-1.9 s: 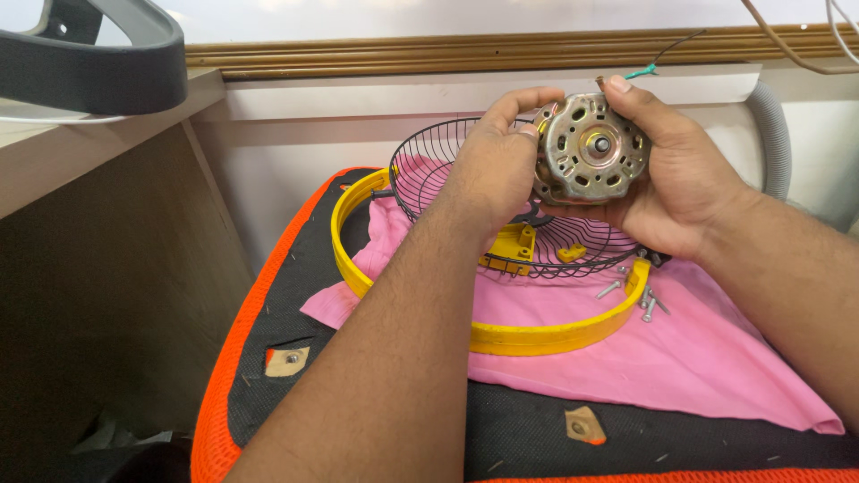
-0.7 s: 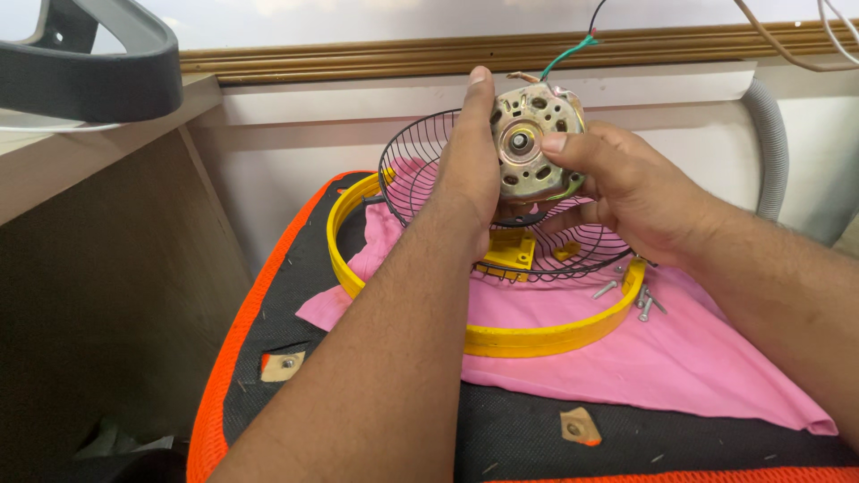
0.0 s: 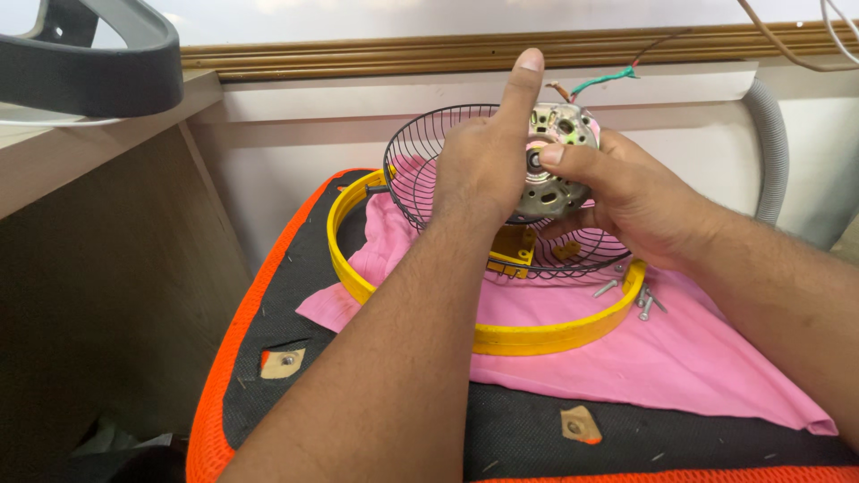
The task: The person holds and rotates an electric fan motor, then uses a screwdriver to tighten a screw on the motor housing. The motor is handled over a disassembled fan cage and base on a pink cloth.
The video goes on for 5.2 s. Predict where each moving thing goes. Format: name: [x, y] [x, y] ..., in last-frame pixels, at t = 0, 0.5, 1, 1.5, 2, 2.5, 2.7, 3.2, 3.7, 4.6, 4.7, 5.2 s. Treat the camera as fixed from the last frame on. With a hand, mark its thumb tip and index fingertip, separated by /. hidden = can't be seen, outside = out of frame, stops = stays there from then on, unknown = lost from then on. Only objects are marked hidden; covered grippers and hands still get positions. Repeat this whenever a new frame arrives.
metal electric fan motor: [552, 161] [559, 158] [557, 159] [556, 165] [582, 137] [576, 137] [568, 146] [565, 151] [557, 152] [549, 154] stops
left hand: [531, 59]/[523, 141] [543, 63]/[515, 138] [525, 71]/[512, 142] [525, 77]/[505, 140] [540, 65]/[565, 137] [506, 131]/[511, 144] [517, 100]/[510, 152] [532, 101]/[509, 156] [542, 97]/[506, 158] [486, 101]/[450, 176] [498, 106]/[448, 175] [519, 101]/[507, 151]
right hand: [550, 149]/[519, 156] [562, 141]/[525, 155] [569, 134]/[530, 156] [562, 137]/[529, 159] [614, 74]/[544, 137] [612, 82]/[543, 135] [588, 92]/[533, 153] [581, 97]/[538, 165] [567, 97]/[524, 168] [564, 104]/[520, 168] stops

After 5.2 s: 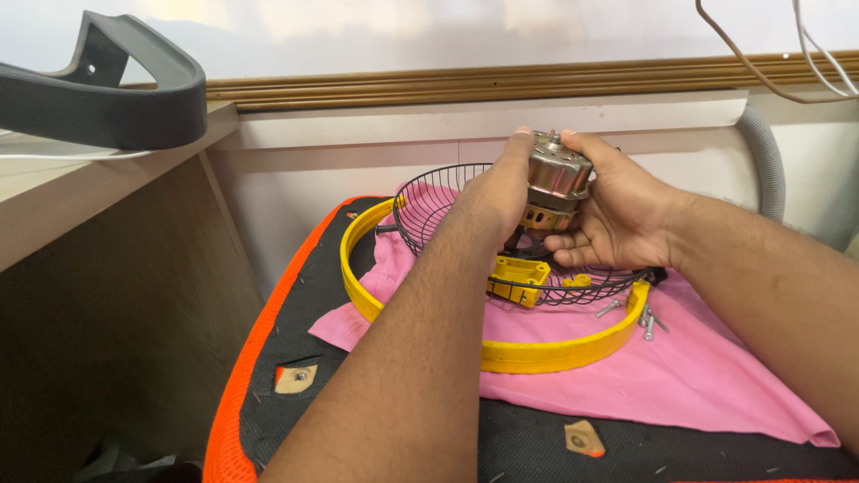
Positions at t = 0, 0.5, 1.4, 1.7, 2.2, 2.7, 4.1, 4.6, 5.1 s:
metal electric fan motor: [553, 184] [549, 146] [545, 190] [545, 195] [544, 197] [544, 201] [571, 207] stops
black wire fan cage: [519, 236] [519, 236] [519, 236] [519, 236] [519, 236] [529, 238] stops
left hand: [523, 131]/[513, 176] [480, 120]/[485, 191] [535, 139]/[545, 187] [529, 138]/[526, 182] [525, 141]/[522, 178] [533, 138]/[527, 186] [567, 156]/[505, 177] [568, 153]/[497, 174] [561, 156]/[488, 176]
right hand: [563, 134]/[526, 198] [579, 94]/[527, 157] [556, 134]/[521, 210] [554, 138]/[520, 212] [556, 140]/[526, 204] [551, 148]/[515, 204] [589, 162]/[575, 200] [682, 259]/[694, 277] [653, 318]/[683, 325]

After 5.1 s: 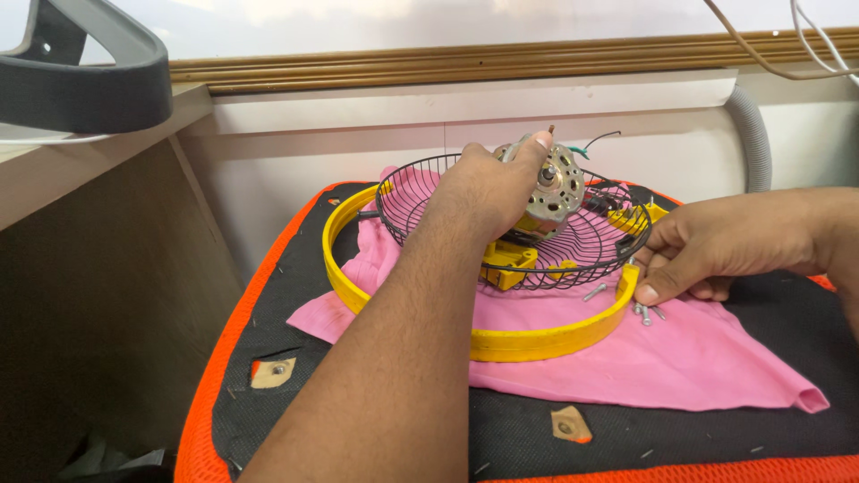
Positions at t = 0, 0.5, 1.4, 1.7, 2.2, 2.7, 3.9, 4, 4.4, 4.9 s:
metal electric fan motor: [549, 186] [530, 176] [531, 176] [518, 165] [510, 171] [512, 174] [517, 179] [516, 179] [518, 172] [523, 169]
black wire fan cage: [514, 221] [489, 212] [490, 211] [480, 203] [467, 204] [469, 206] [476, 212] [475, 211] [475, 208] [478, 199]
yellow curved plastic fan frame: [481, 345] [477, 333] [480, 341] [478, 338] [470, 329] [471, 332] [470, 339] stops
silver screw: [593, 291] [593, 291] [593, 291] [593, 291] [593, 291] [593, 291] [584, 285] [582, 281] [590, 202] [567, 113]
left hand: [544, 137]/[471, 160] [520, 128]/[460, 154] [520, 128]/[454, 156] [499, 119]/[439, 151] [493, 125]/[435, 154] [495, 128]/[435, 156] [502, 131]/[440, 158] [500, 130]/[440, 158] [508, 129]/[453, 156] [525, 146]/[473, 145]
right hand: [636, 299]/[666, 305] [612, 237]/[614, 251] [589, 269]/[607, 273] [582, 252]/[581, 259] [568, 249]/[574, 259] [575, 253]/[592, 266] [606, 293]/[614, 300] [613, 295]/[621, 301] [608, 223]/[610, 231] [577, 120]/[565, 133]

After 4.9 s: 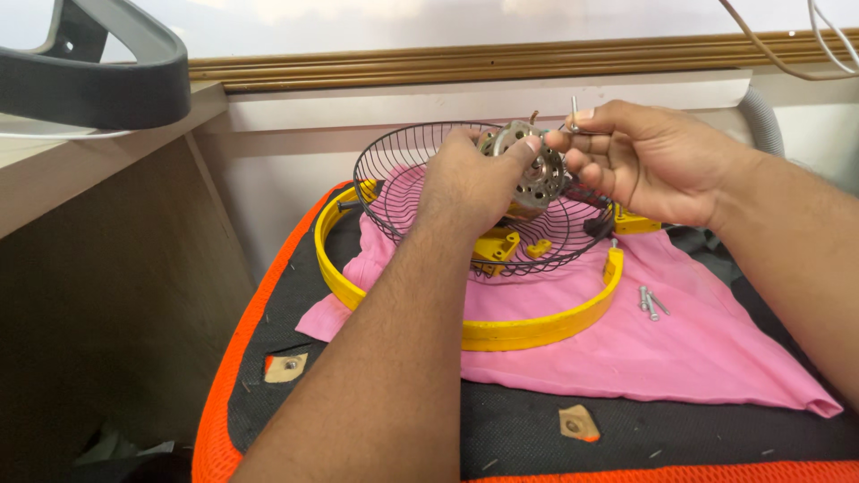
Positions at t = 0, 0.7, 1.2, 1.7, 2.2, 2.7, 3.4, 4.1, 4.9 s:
metal electric fan motor: [530, 169] [515, 144] [541, 169] [542, 174] [543, 175] [540, 176] [543, 178] stops
black wire fan cage: [485, 199] [501, 206] [502, 211] [504, 216] stops
silver screw: [574, 113] [597, 96] [583, 115] [570, 148] [565, 159] [550, 152] [560, 168] stops
left hand: [532, 146]/[480, 144] [495, 91]/[503, 124] [568, 190]/[531, 131] [571, 203]/[529, 136] [572, 204]/[528, 136] [569, 203]/[525, 135] [571, 208]/[529, 138] stops
right hand: [585, 120]/[572, 132] [609, 102]/[602, 114] [596, 118]/[586, 130] [589, 149]/[582, 157] [575, 152]/[576, 156] [562, 156]/[561, 155] [603, 129]/[594, 128] [581, 166]/[570, 169] [573, 174]/[620, 185]

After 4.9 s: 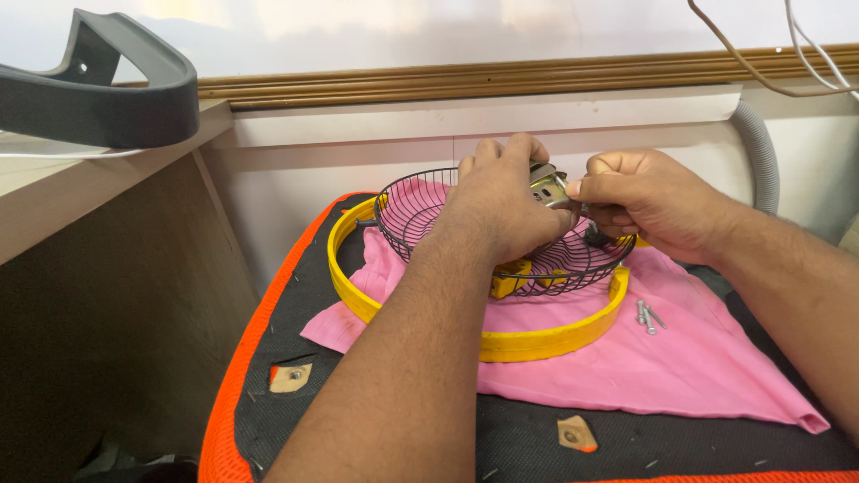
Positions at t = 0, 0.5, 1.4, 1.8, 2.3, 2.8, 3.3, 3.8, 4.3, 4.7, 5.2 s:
left hand: [572, 224]/[534, 155] [574, 224]/[535, 158] [571, 200]/[530, 159] [564, 191]/[529, 159] [558, 183]/[523, 156] [566, 180]/[528, 144] [561, 188]/[529, 151] [567, 187]/[535, 157] [567, 180]/[534, 163] [563, 186]/[532, 165] [561, 179]/[531, 163]
right hand: [573, 185]/[620, 197] [572, 185]/[608, 206] [582, 175]/[605, 198] [616, 162]/[612, 177] [593, 164]/[570, 156] [559, 148]/[543, 157] [559, 154]/[542, 158] [579, 153]/[546, 163] [575, 162]/[540, 165] [581, 173]/[549, 168] [574, 191]/[549, 173]

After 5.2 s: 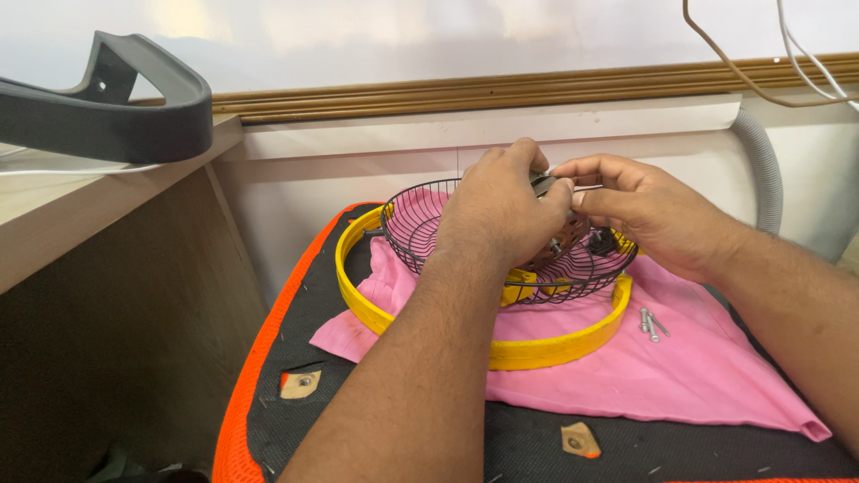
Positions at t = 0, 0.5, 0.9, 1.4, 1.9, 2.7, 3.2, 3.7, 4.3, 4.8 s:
left hand: [564, 188]/[535, 171] [559, 186]/[534, 173] [550, 186]/[538, 170] [550, 189]/[537, 172] [555, 190]/[546, 178] [547, 179]/[530, 164] [559, 191]/[543, 171] [563, 187]/[552, 163] [561, 191]/[544, 172] [561, 188]/[550, 170]
right hand: [577, 198]/[552, 181] [572, 198]/[553, 184] [572, 193]/[556, 184] [573, 190]/[556, 181] [577, 196]/[559, 186] [566, 183]/[548, 177] [579, 193]/[560, 186] [580, 190]/[562, 182] [578, 189]/[556, 181] [581, 187]/[568, 171]

